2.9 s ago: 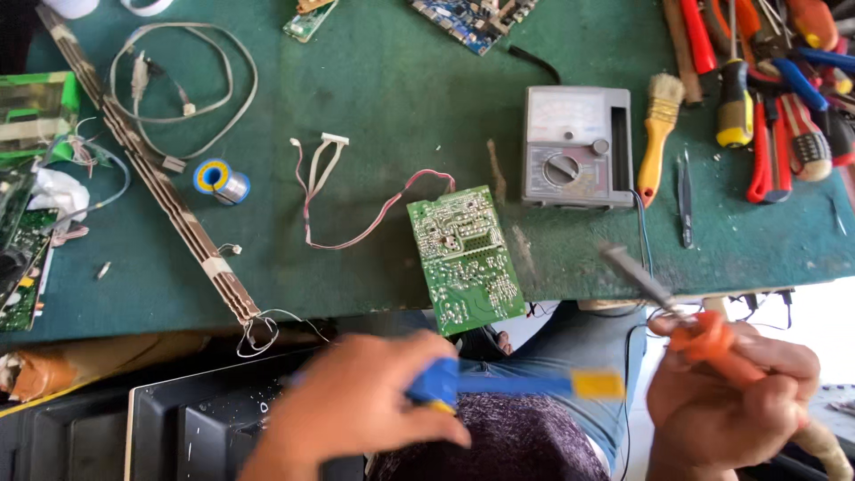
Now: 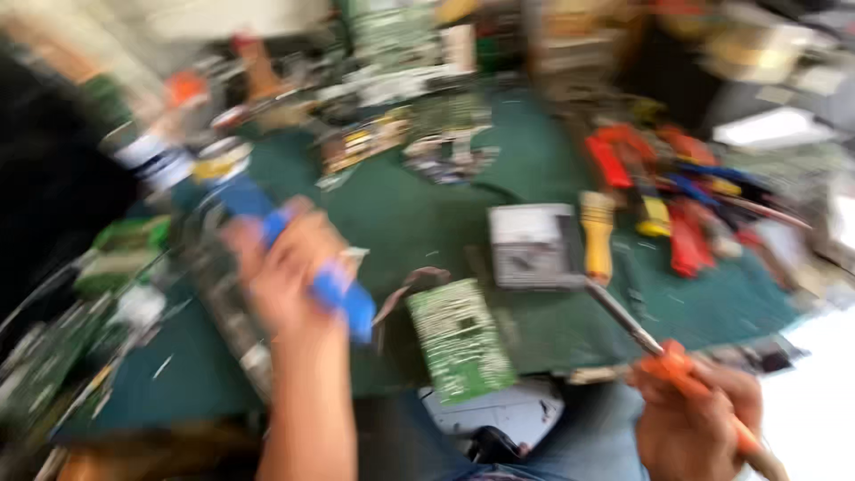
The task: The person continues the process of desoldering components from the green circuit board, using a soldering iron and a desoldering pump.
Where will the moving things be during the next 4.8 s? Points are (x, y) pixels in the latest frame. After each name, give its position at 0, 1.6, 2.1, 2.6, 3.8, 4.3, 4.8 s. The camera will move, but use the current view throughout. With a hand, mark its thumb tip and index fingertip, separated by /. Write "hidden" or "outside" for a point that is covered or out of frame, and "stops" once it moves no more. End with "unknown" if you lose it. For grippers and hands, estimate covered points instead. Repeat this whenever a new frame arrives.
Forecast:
blue and yellow desoldering pump: (283, 238) hidden outside (470, 424) (338, 288) (349, 288) (355, 284)
orange-handled soldering iron: (681, 375) (622, 415) (625, 447) (703, 394) (555, 395) stops
right hand: (700, 395)/(702, 384) (649, 453)/(606, 413) outside/(620, 441) (700, 398)/(704, 390) (547, 389)/(552, 389) stops

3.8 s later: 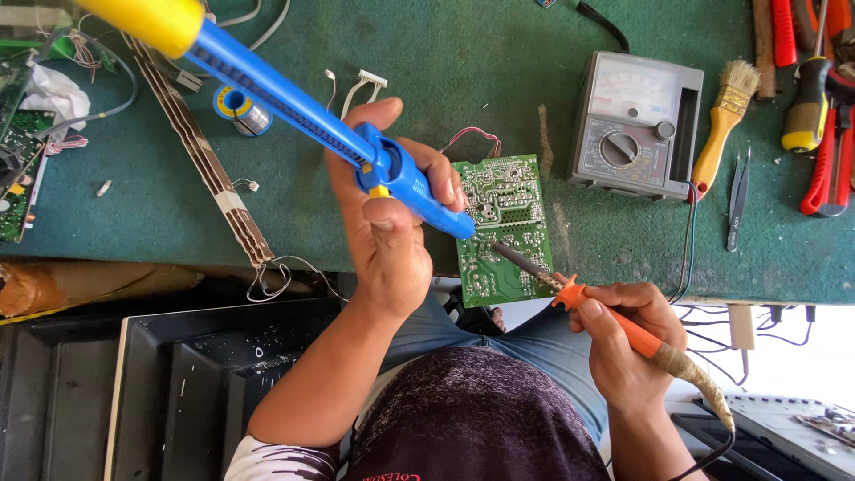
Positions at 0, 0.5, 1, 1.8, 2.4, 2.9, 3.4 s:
blue and yellow desoldering pump: (358, 152) (380, 156) (392, 150) (403, 147) (409, 148) (409, 146) (419, 129)
left hand: (384, 214)/(397, 125) (410, 223)/(420, 127) (422, 221)/(430, 126) (433, 220)/(438, 124) (438, 220)/(444, 127) (440, 220)/(443, 127) (457, 218)/(453, 109)
right hand: (591, 307)/(595, 306) (589, 308)/(593, 307) (587, 307)/(593, 308) (587, 306)/(591, 307) (584, 307)/(590, 308) (581, 307)/(587, 309) (572, 303)/(577, 306)

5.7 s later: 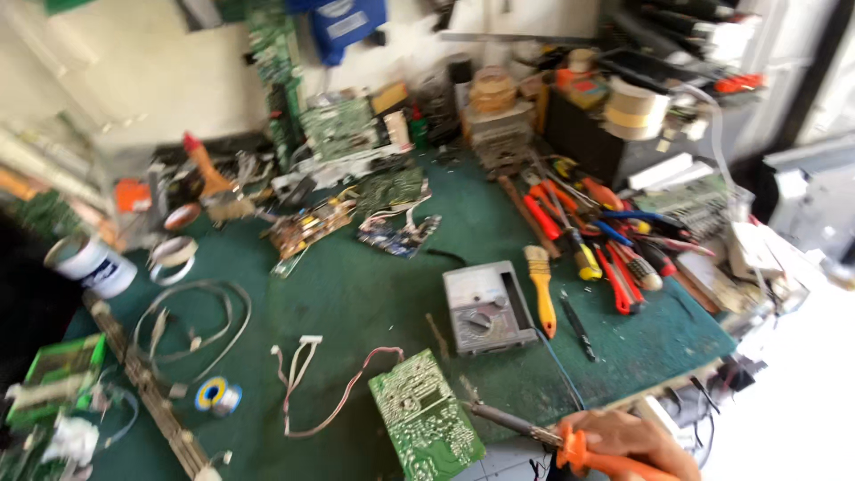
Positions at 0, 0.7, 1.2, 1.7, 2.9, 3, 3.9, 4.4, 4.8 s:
blue and yellow desoldering pump: hidden (396, 389) (298, 298) (294, 297) (331, 296) stops
orange-handled soldering iron: (590, 456) (637, 396) (654, 420) (552, 163) (501, 203) stops
right hand: outside/(599, 451) (693, 430)/(676, 416) (652, 403)/(634, 428) (560, 193)/(534, 177) (614, 394)/(554, 346) (606, 413)/(562, 343) (496, 379)/(499, 379) outside outside

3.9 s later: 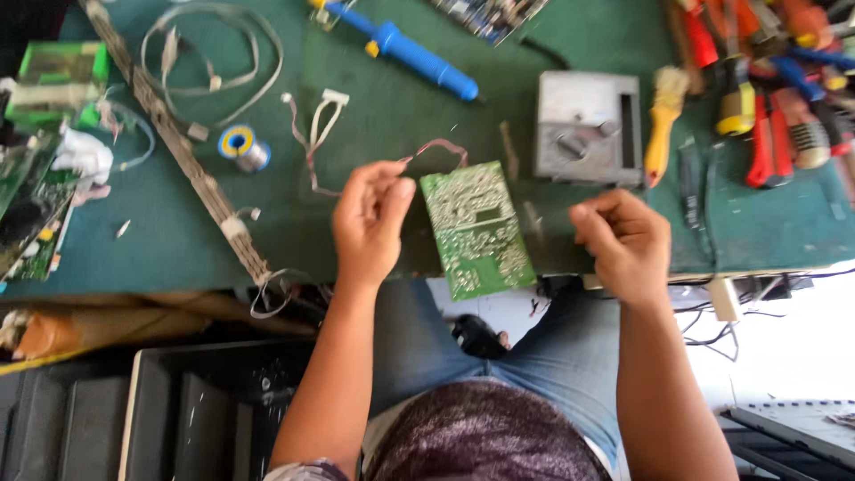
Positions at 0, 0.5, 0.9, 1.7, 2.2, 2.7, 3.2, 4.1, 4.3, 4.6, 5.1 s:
black tweezers: (689, 184) (689, 184) (689, 184) (650, 222) (618, 252) (538, 217) (527, 224) (524, 229) (526, 231) (541, 223) (564, 213)
left hand: (407, 193)/(400, 175) (427, 207)/(422, 189) (416, 210)/(416, 198) (430, 208)/(424, 192) (450, 236)/(435, 183) (471, 323)/(443, 180) (468, 323)/(449, 182) (471, 318)/(446, 182) (472, 320)/(447, 184) stops
right hand: (578, 216)/(581, 217) (578, 325)/(572, 328) (549, 351)/(548, 341) (745, 197)/(753, 204) (610, 269)/(612, 246) (516, 234)/(520, 221) (506, 243)/(511, 237) (503, 249)/(507, 245) (504, 250)/(509, 247) (523, 235)/(530, 230) (545, 219)/(551, 213)

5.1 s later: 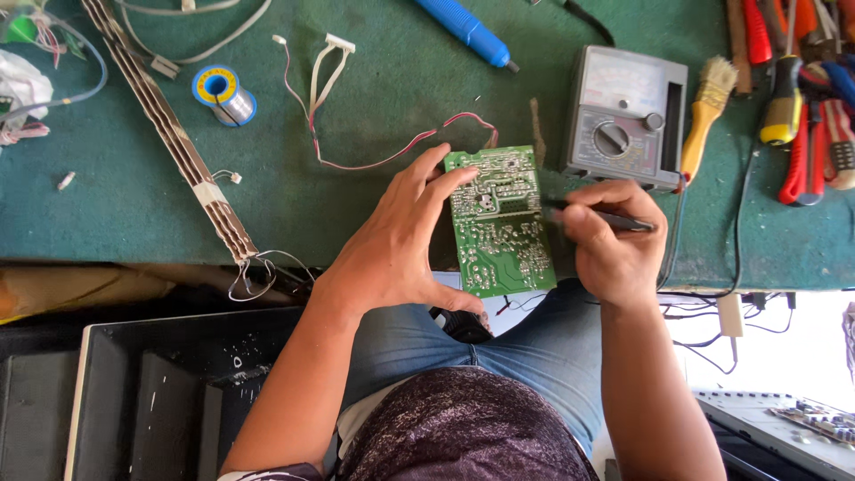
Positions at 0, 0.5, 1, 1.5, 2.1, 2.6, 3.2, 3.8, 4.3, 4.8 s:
green circuit board with wires: (498, 220) (495, 193) (485, 200) (480, 197) (484, 204) (490, 217) (483, 214) (481, 207) (489, 213) (490, 214)
black tweezers: (601, 216) (759, 233) (540, 307) (596, 222) (577, 255) (609, 297) (607, 278) (543, 252) (546, 259) (539, 264)
left hand: (483, 317)/(472, 176) (442, 239)/(440, 164) (483, 117)/(497, 101) (390, 180)/(405, 140) (469, 280)/(439, 146) (482, 278)/(456, 177) (478, 272)/(453, 174) (483, 268)/(448, 165) (496, 273)/(449, 180) (497, 271)/(452, 181)
right hand: (570, 217)/(577, 211) (763, 260)/(760, 237) (522, 323)/(499, 302) (564, 252)/(549, 256) (605, 264)/(587, 256) (597, 304)/(605, 284) (593, 283)/(607, 271) (533, 252)/(532, 237) (539, 265)/(543, 251) (532, 266)/(532, 254)

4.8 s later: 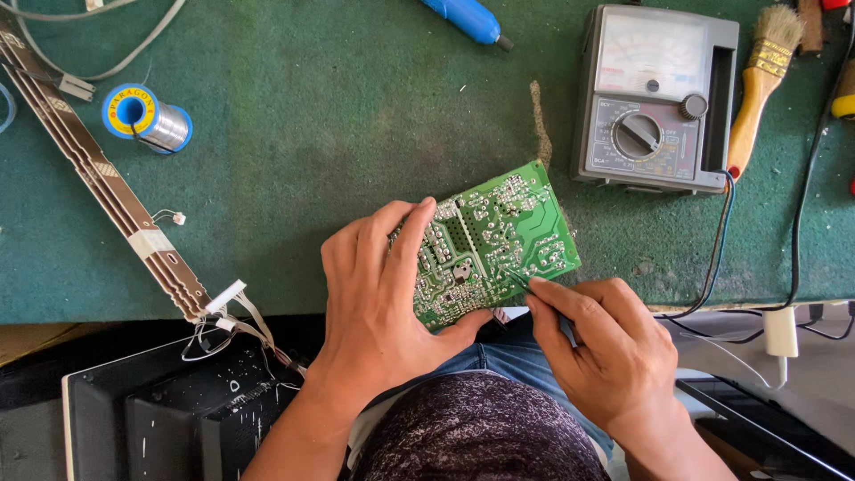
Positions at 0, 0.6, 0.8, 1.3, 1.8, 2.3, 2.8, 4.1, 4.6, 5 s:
black tweezers: (545, 299) (545, 298) (546, 298) (551, 299) (557, 296) (551, 307) (550, 303) (566, 304) (561, 302) (559, 301)
left hand: (493, 312)/(430, 211) (492, 312)/(431, 210) (490, 315)/(434, 210) (490, 318)/(437, 211) (514, 315)/(432, 192) (509, 312)/(450, 199) stops

